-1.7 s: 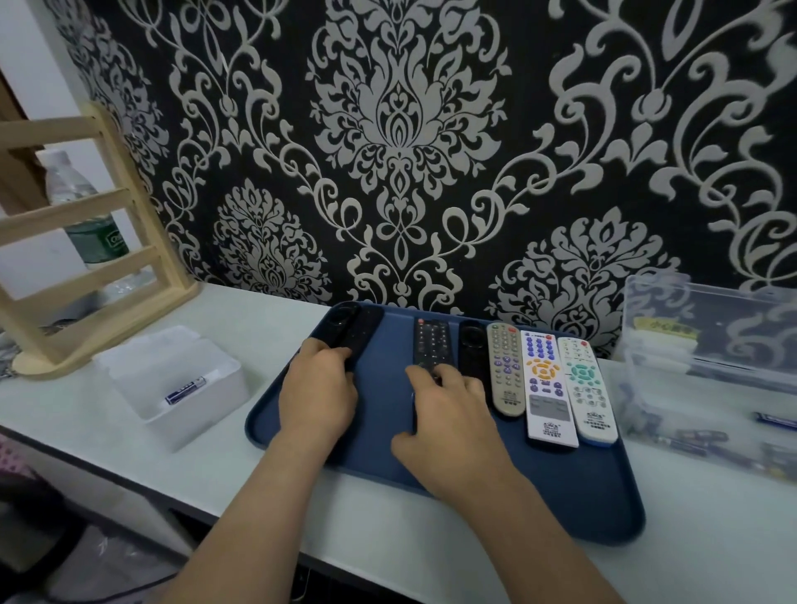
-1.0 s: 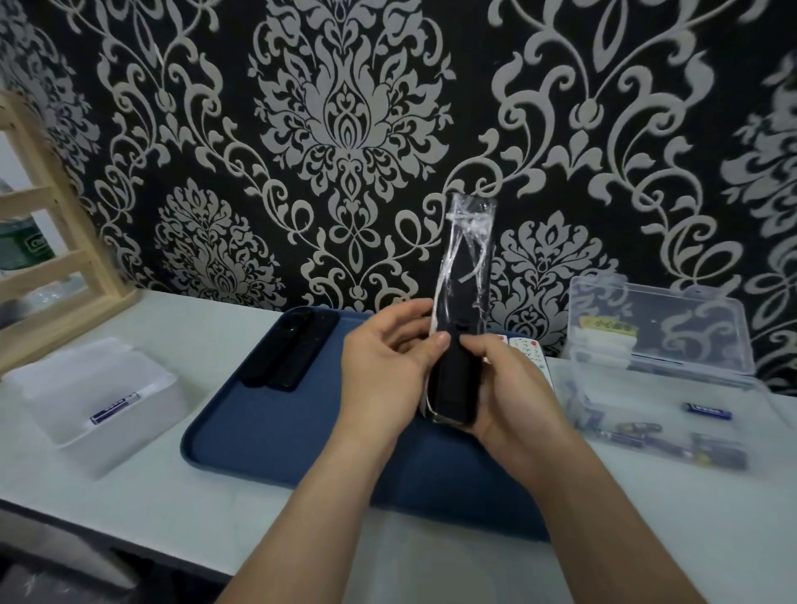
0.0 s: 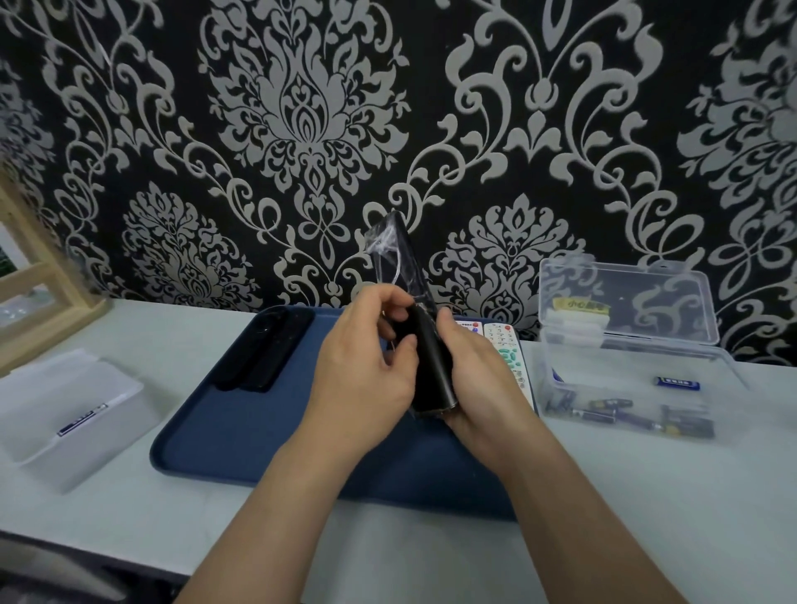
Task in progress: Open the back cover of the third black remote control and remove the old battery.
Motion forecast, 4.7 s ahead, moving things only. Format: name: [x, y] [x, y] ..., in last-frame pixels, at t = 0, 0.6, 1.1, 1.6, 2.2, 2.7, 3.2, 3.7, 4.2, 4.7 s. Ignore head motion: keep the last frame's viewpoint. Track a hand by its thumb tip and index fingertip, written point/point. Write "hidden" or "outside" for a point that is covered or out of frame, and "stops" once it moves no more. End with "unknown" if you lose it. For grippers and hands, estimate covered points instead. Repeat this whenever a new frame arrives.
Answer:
black remote control in plastic wrap: [412, 311] [441, 305] [448, 307] [425, 298] [422, 298] [425, 308] [426, 305] [429, 293] [411, 310] [397, 372]
black battery cover: [428, 359] [387, 356] [351, 475] [351, 475] [351, 475] [351, 475] [351, 475] [351, 475] [351, 475] hidden
blue battery: hidden [435, 339] [445, 341] [432, 350] [432, 357] [428, 364] [428, 360] [433, 346] [433, 354] [426, 306]
left hand: [413, 338]/[416, 301] [443, 344]/[430, 332] [394, 406]/[392, 392] [428, 351]/[430, 336] [432, 341]/[429, 329] [420, 339]/[428, 327] [419, 345]/[428, 331] [437, 355]/[432, 320] [430, 341]/[430, 273] [433, 323]/[405, 314]
right hand: [441, 306]/[399, 320] [467, 295]/[424, 316] [463, 304]/[421, 316] [455, 299]/[408, 315] [448, 299]/[407, 317] [446, 307]/[404, 322] [450, 306]/[409, 321] [463, 294]/[414, 303] [442, 296]/[407, 310] [450, 291]/[436, 302]

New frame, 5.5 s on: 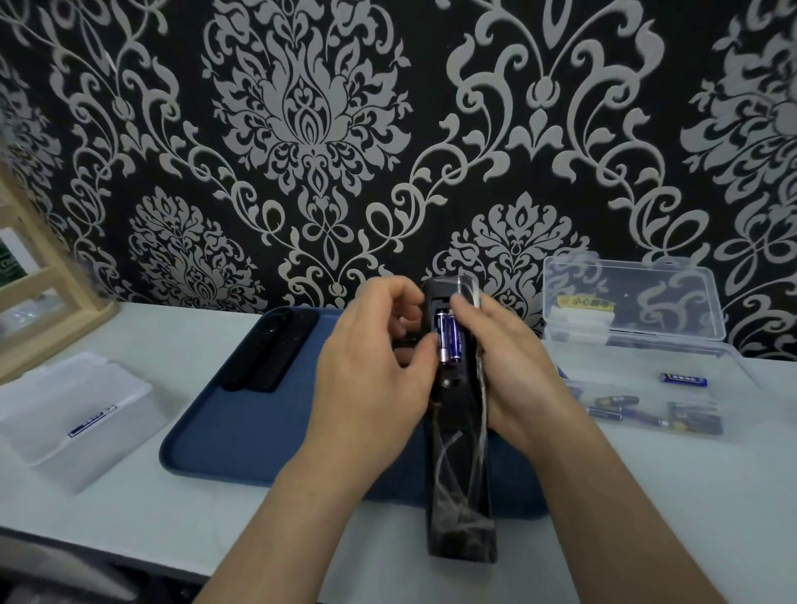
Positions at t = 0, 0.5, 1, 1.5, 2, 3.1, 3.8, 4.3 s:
black remote control in plastic wrap: [457, 411] [457, 429] [456, 439] [451, 442] [450, 428] [440, 407] [444, 409] [451, 419]
blue battery: [442, 338] [435, 350] [434, 358] [433, 354] [432, 350] [432, 343] [437, 331] hidden
left hand: [443, 339]/[433, 302] [437, 328]/[432, 317] [438, 337]/[439, 323] [442, 334]/[439, 322] [433, 338]/[429, 314] [434, 305]/[450, 312] [438, 322]/[415, 278] [428, 314]/[430, 306]
right hand: [453, 298]/[426, 297] [438, 295]/[400, 310] [434, 303]/[409, 327] [433, 306]/[406, 331] [445, 297]/[410, 310] [456, 277]/[416, 299] [464, 277]/[424, 294] [451, 275]/[430, 310]

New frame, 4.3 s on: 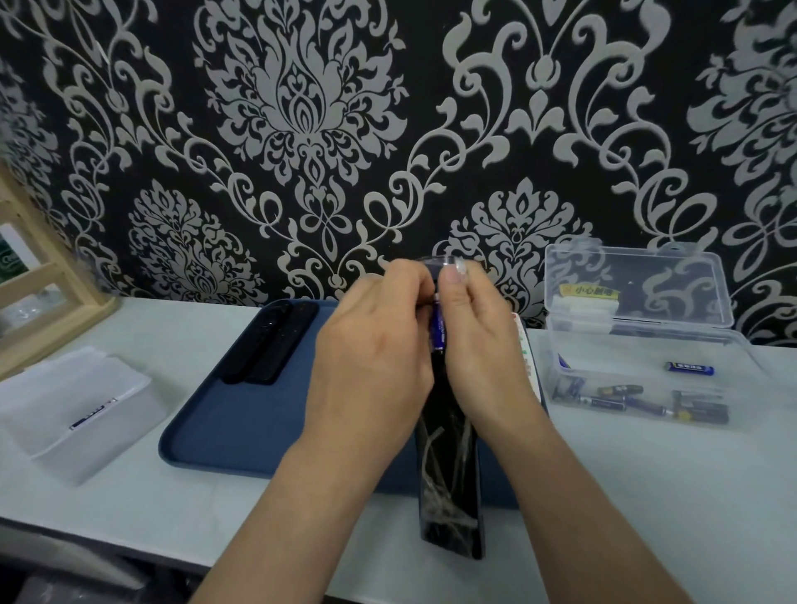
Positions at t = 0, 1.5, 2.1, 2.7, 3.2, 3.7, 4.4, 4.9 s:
black remote control in plastic wrap: [447, 408] [464, 415] [473, 430] [472, 440] [462, 434] [443, 416] [435, 411] [443, 407]
blue battery: hidden [439, 330] [424, 346] [425, 343] [426, 340] [428, 326] [426, 327] hidden
left hand: [423, 302]/[424, 294] [437, 348]/[443, 294] [448, 360]/[442, 283] [435, 378]/[428, 328] [441, 353]/[439, 282] [453, 334]/[422, 308] [445, 353]/[443, 311] [441, 323]/[444, 287]
right hand: [446, 262]/[425, 298] [460, 265]/[416, 287] [434, 278]/[395, 317] [433, 296]/[394, 318] [450, 281]/[409, 304] [467, 271]/[413, 301] [466, 269]/[408, 294] [476, 262]/[413, 286]

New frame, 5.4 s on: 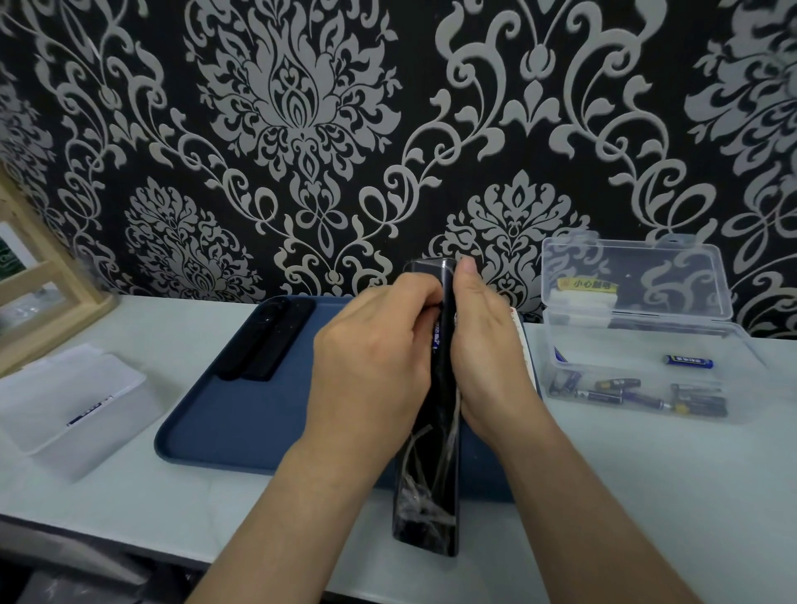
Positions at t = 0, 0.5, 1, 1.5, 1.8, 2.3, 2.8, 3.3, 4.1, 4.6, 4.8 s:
black remote control in plastic wrap: [436, 406] [439, 419] [447, 413] [362, 250] [438, 271] [408, 254] [413, 254] [380, 272] [383, 280] [394, 278] [419, 272]
blue battery: hidden hidden hidden [313, 297] [409, 323] [402, 328] [396, 333] [389, 359] [392, 357] [393, 356] [408, 343]
left hand: [431, 304]/[437, 296] [435, 303]/[438, 287] [426, 306]/[421, 244] [291, 299]/[300, 290] [405, 334]/[409, 315] [375, 309]/[391, 306] [401, 310]/[415, 317] [396, 320]/[409, 310] [397, 327]/[408, 320] [399, 334]/[418, 322] [397, 332]/[421, 324]
right hand: [462, 258]/[410, 284] [455, 265]/[408, 296] [447, 255]/[392, 293] [396, 245]/[409, 302] [419, 289]/[408, 273] [387, 312]/[372, 272] [412, 279]/[383, 255] [388, 295]/[363, 284] [393, 304]/[370, 302] [402, 297]/[376, 296] [433, 279]/[399, 281]

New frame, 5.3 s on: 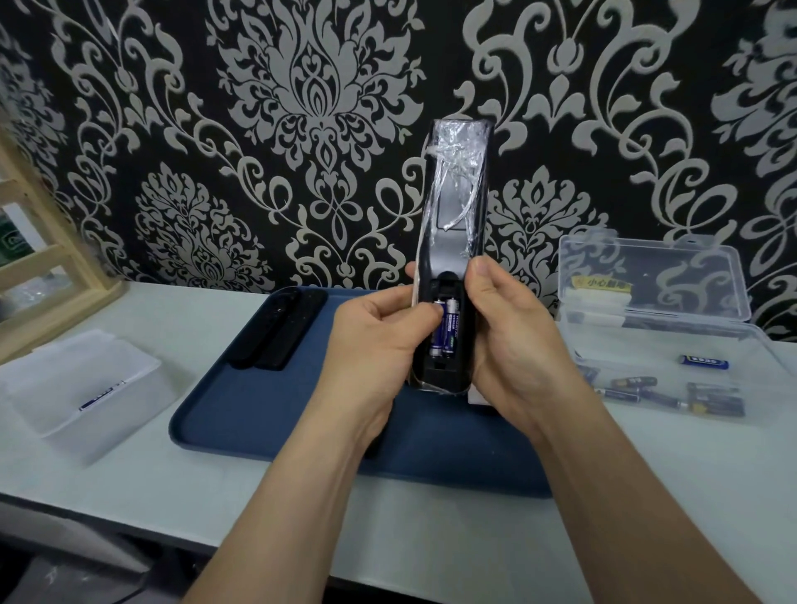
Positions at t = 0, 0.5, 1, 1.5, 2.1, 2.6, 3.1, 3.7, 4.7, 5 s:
black remote control in plastic wrap: [450, 255] [458, 275] [385, 312] [432, 371] [432, 367] [426, 372] [419, 383] [434, 384] [467, 405] [468, 405]
blue battery: [437, 330] [456, 331] [436, 310] [416, 290] [426, 286] [407, 299] [399, 302] [397, 303] [409, 341] hidden
left hand: [439, 308]/[455, 292] [456, 336]/[451, 263] [455, 338]/[404, 301] [433, 303]/[443, 286] [439, 311]/[452, 279] [403, 285]/[403, 255] [398, 294]/[417, 262] [393, 279]/[412, 268] [436, 361]/[414, 288] [424, 356]/[417, 274]
right hand: [470, 260]/[428, 267] [475, 259]/[437, 265] [434, 339]/[412, 314] [428, 293]/[406, 283] [428, 298]/[421, 267] [410, 304]/[401, 266] [394, 322]/[389, 266] [400, 310]/[379, 279] [417, 312]/[387, 314] [423, 309]/[389, 309]

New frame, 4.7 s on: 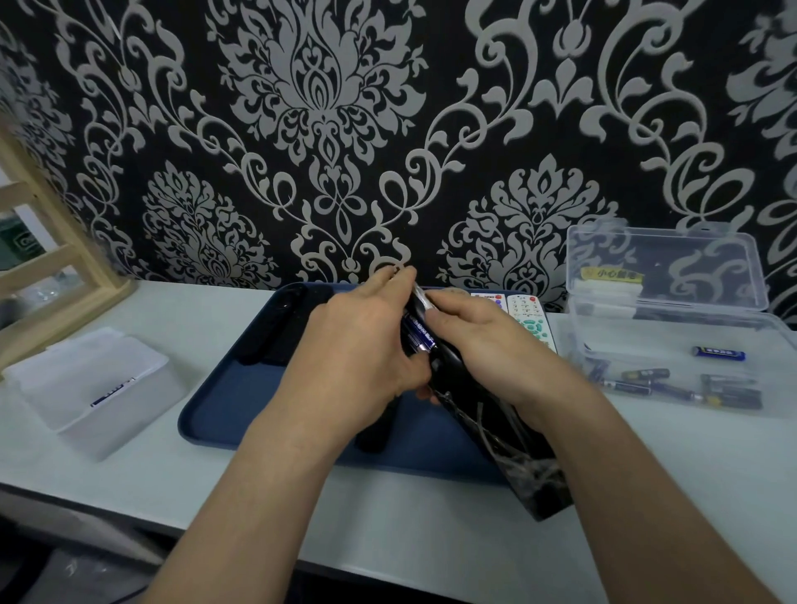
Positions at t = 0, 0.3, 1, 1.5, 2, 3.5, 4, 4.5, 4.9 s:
black remote control in plastic wrap: [473, 399] [474, 398] [471, 392] [457, 390] [457, 392] [434, 390] [444, 396] [448, 393] [459, 385]
blue battery: [413, 335] hidden hidden hidden hidden hidden [346, 381] stops
left hand: [441, 355]/[418, 281] [429, 350]/[421, 267] [445, 316]/[446, 291] [358, 338]/[353, 367] [425, 331]/[418, 259] [438, 325]/[441, 252] [453, 329]/[460, 254] [453, 321]/[450, 236] [464, 317]/[432, 208]
right hand: [421, 306]/[391, 308] [427, 302]/[393, 302] [439, 296]/[411, 300] [439, 299]/[404, 311] [426, 303]/[395, 309] [426, 284]/[395, 289] [440, 282]/[417, 281] [441, 283]/[422, 268] [453, 276]/[439, 260]

